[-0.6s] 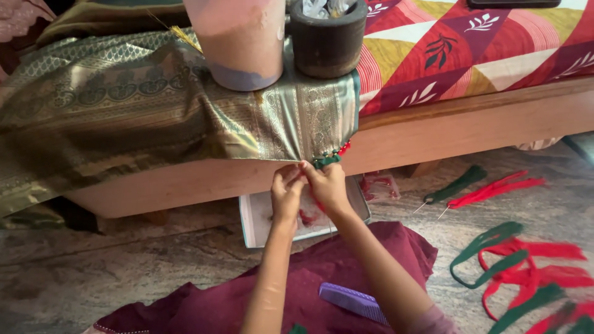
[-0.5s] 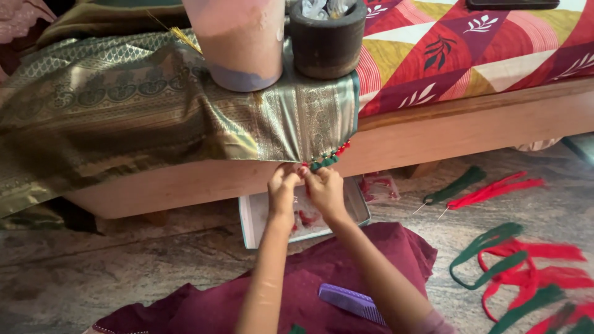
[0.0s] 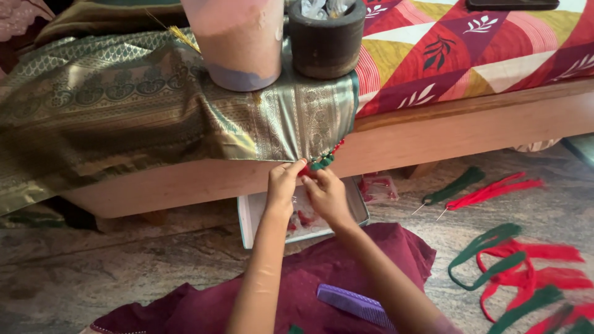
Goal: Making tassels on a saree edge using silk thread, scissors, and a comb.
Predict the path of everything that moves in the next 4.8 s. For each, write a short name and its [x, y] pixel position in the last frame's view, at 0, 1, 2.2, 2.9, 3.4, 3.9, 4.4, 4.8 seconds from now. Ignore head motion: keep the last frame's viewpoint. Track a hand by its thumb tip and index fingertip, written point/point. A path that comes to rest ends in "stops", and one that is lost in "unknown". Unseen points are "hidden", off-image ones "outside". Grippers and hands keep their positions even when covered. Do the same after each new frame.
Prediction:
purple plastic comb: [356, 306] [355, 165] [381, 193] outside stops
red silk thread bundle with needle: [304, 173] [309, 178] [309, 178] [313, 180] [311, 172] [314, 184] [325, 193] [321, 193]
left hand: [301, 160]/[306, 167] [301, 154]/[305, 156] [309, 160]/[312, 171] [314, 174]/[320, 175] [311, 174]/[304, 166] [308, 158]/[314, 167] [325, 190]/[333, 185] [327, 203]/[341, 205]
right hand: [306, 179]/[309, 176] [331, 179]/[327, 163] [344, 176]/[332, 175] [343, 239]/[340, 239] [312, 169]/[306, 175] [315, 174]/[306, 180] [340, 242]/[327, 247] [337, 243]/[332, 254]

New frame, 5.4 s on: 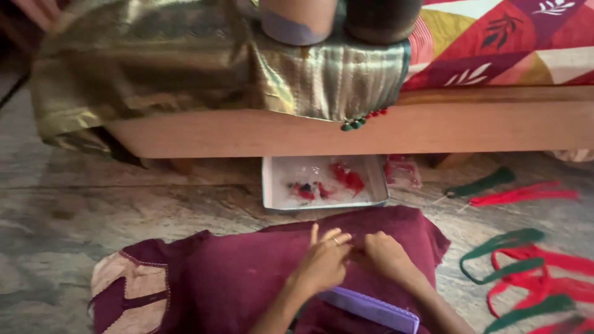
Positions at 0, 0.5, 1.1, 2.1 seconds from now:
purple plastic comb: [368, 309] [360, 302] [435, 231] [410, 242]
red silk thread bundle with needle: [355, 250] [356, 237] [388, 241] [385, 253]
left hand: [343, 254]/[348, 245] [379, 209]/[376, 207] [378, 258]/[385, 253] [360, 260]/[367, 256]
right hand: [355, 254]/[354, 251] [368, 299]/[365, 289] [422, 262]/[424, 263] [429, 266]/[429, 260]

